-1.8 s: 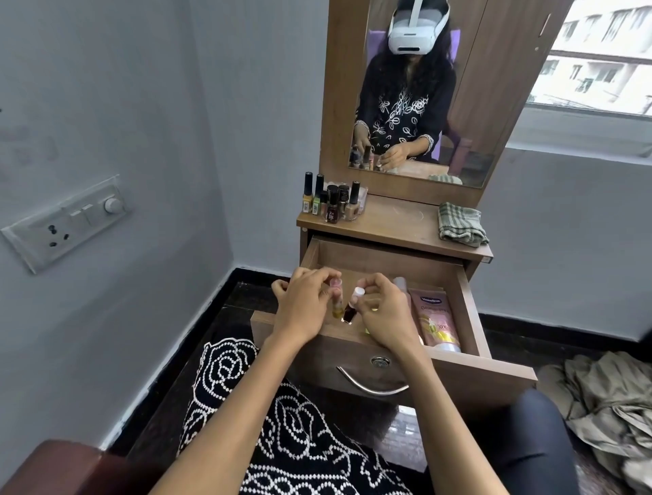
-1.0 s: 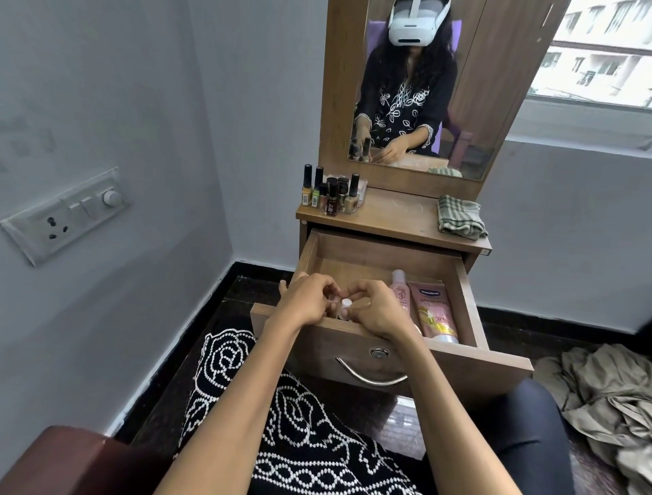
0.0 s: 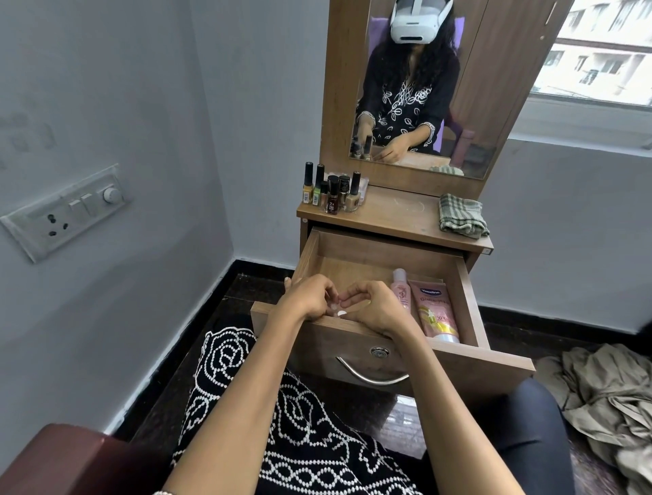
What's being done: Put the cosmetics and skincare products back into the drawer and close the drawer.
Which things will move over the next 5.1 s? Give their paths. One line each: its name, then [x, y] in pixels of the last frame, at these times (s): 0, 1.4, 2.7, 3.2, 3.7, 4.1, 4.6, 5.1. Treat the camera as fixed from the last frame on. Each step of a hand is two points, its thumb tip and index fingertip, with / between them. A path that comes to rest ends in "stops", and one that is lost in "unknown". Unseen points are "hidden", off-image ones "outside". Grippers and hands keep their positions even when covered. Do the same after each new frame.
small pale nail polish with black cap: hidden [321, 191] [347, 261] [356, 296] [353, 310] [355, 313] hidden hidden
dark red nail polish with black cap: [332, 200] [332, 200] [361, 274] [367, 300] [364, 310] [362, 313] stops
left hand: [340, 310]/[339, 299] [319, 186]/[320, 167] [345, 249]/[348, 237] [356, 286]/[362, 277] [359, 306]/[361, 295] [356, 315]/[360, 305] [355, 318]/[361, 308] [356, 310]/[361, 304]
right hand: [337, 318]/[339, 302] [343, 201]/[344, 167] [361, 261]/[361, 251] [369, 289]/[367, 279] [360, 306]/[365, 297] [360, 317]/[361, 307] stops

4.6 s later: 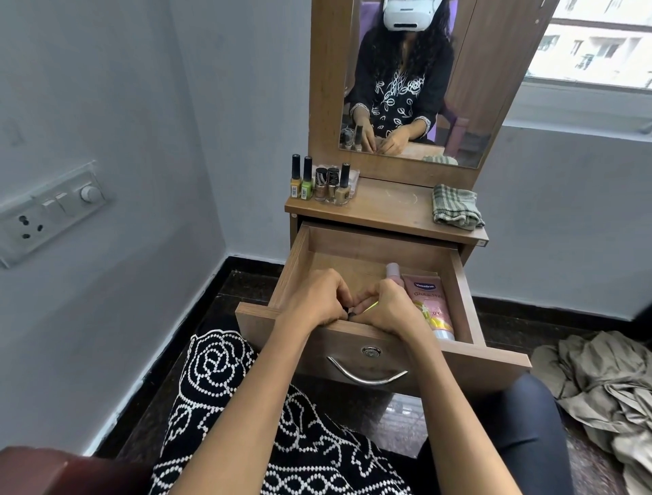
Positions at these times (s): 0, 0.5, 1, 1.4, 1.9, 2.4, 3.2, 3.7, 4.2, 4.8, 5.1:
orange-yellow nail polish with tall black cap: [295, 179] [295, 179] [295, 179] [295, 179] [295, 179] [294, 177] [287, 197] [299, 260] [294, 286] stops
green nail polish with tall black cap: [307, 181] [307, 181] [307, 181] [307, 181] [307, 181] [305, 181] [304, 197] [314, 262] [309, 284] [306, 288] [306, 289]
left hand: [346, 317]/[352, 306] [347, 308]/[352, 301] [345, 306]/[356, 298] [352, 276]/[352, 273] [290, 177]/[287, 150] [290, 177]/[299, 162] [286, 176]/[299, 167] [295, 238]/[307, 226] [291, 273]/[304, 261] [295, 291]/[306, 273] [294, 286]/[305, 274]
right hand: [350, 318]/[351, 308] [348, 319]/[352, 306] [346, 315]/[352, 300] [342, 297]/[356, 280] [326, 179]/[328, 159] [309, 174]/[305, 156] [306, 178]/[304, 170] [318, 246]/[315, 235] [311, 273]/[304, 263] [304, 287]/[302, 275] [302, 286]/[301, 278]

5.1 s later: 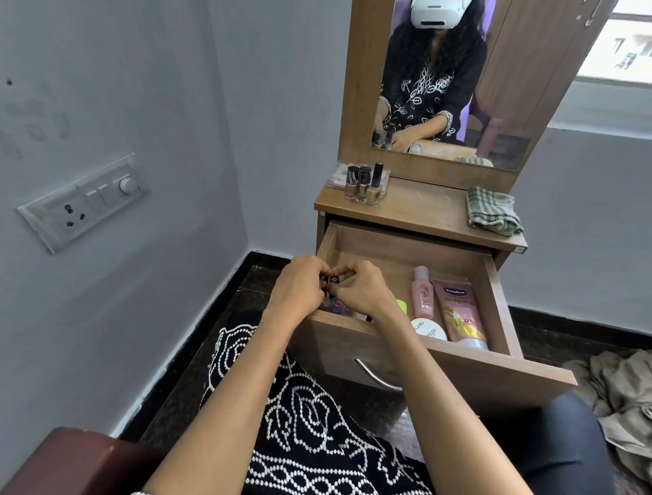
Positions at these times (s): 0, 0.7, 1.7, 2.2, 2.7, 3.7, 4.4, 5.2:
brown nail polish with wide black cap: [351, 183] [351, 183] [351, 183] [354, 181] [350, 176] [357, 252] [356, 282] [351, 295]
nude nail polish with wide black cap: [364, 184] [364, 184] [364, 184] [362, 184] [359, 179] [371, 254] [367, 289] [364, 300]
left hand: [323, 285]/[334, 273] [321, 280]/[335, 270] [331, 189]/[336, 172] [352, 179]/[354, 165] [345, 172]/[351, 165] [359, 255]/[365, 233] [357, 285]/[361, 268] [354, 288]/[353, 283]
right hand: [331, 285]/[330, 276] [323, 282]/[327, 277] [372, 189]/[369, 180] [356, 183]/[361, 163] [359, 169]/[361, 165] [367, 257]/[369, 237] [359, 290]/[364, 277] [359, 304]/[358, 294]

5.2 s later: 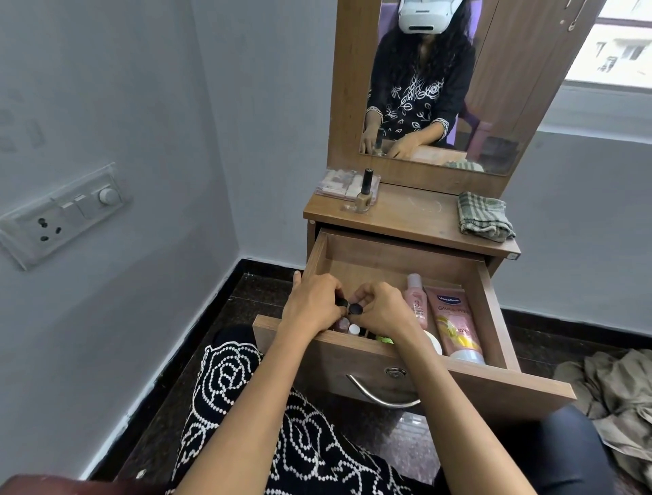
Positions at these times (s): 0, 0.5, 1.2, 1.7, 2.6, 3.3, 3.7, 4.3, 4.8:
beige nail polish with tall black cap: [365, 192] [365, 192] [365, 192] [365, 192] [383, 233] [379, 303] [377, 314] stops
left hand: [346, 300]/[344, 294] [347, 301]/[347, 290] [351, 270]/[348, 260] [357, 198]/[347, 179] [389, 250]/[388, 238] [379, 301]/[378, 294] [379, 308]/[378, 303] [377, 310]/[375, 307] [383, 307]/[375, 301]
right hand: [351, 316]/[350, 305] [348, 318]/[345, 301] [345, 282]/[349, 263] [376, 199]/[383, 173] [386, 238]/[380, 224] [385, 307]/[386, 301] [378, 315]/[378, 303] [383, 320]/[381, 309] [378, 321]/[377, 308]

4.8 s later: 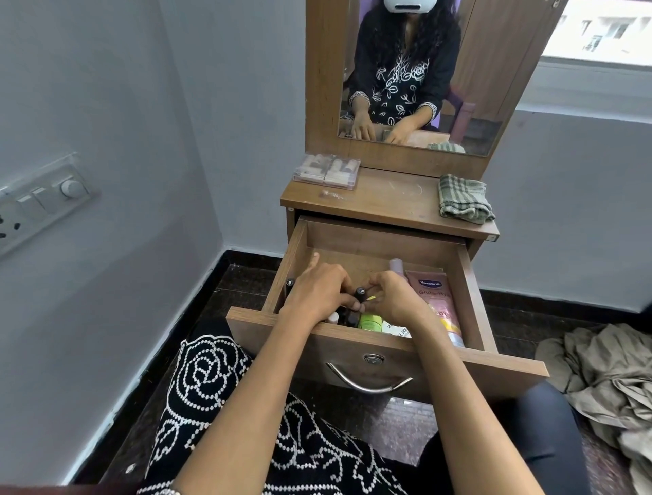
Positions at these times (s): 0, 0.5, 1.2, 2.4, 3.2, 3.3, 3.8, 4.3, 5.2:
clear plastic box of artificial nails: [328, 170] [328, 170] [328, 170] [330, 168] [351, 208] [352, 223] [347, 253] [348, 267] [346, 268]
left hand: [362, 294]/[355, 288] [362, 302]/[355, 295] [354, 218]/[338, 206] [302, 169]/[295, 164] [316, 215]/[312, 204] [316, 230]/[312, 218] [315, 255]/[321, 254] [317, 259]/[315, 255] [318, 264]/[317, 260]
right hand: [359, 308]/[357, 295] [363, 316]/[360, 301] [363, 238]/[369, 221] [350, 166]/[361, 164] [379, 223]/[392, 213] [377, 241]/[388, 230] [361, 268]/[377, 260] [350, 283]/[375, 271] [355, 282]/[373, 276]

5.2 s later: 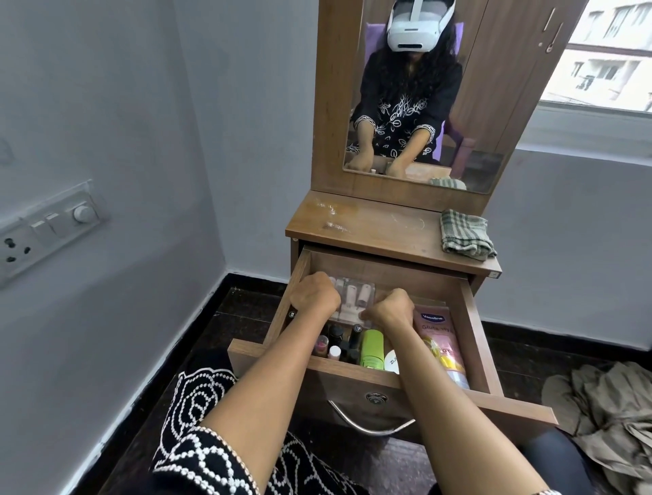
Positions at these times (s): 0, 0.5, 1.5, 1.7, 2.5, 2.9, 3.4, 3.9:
wooden drawer with metal handle: [376, 398] [376, 398] [373, 395] [373, 381] [378, 308] [379, 288] [382, 274] [382, 268]
left hand: [321, 296]/[320, 291] [299, 237]/[252, 206] [284, 349]/[241, 338] [287, 333]/[244, 329] [309, 270]/[280, 274] [317, 252]/[288, 259] [320, 242]/[295, 250] [320, 242]/[294, 242]
right hand: [358, 315]/[375, 308] [425, 281]/[431, 264] [514, 389]/[533, 397] [514, 378]/[525, 382] [470, 294]/[488, 308] [462, 275]/[479, 289] [463, 269]/[475, 276] [461, 271]/[474, 271]

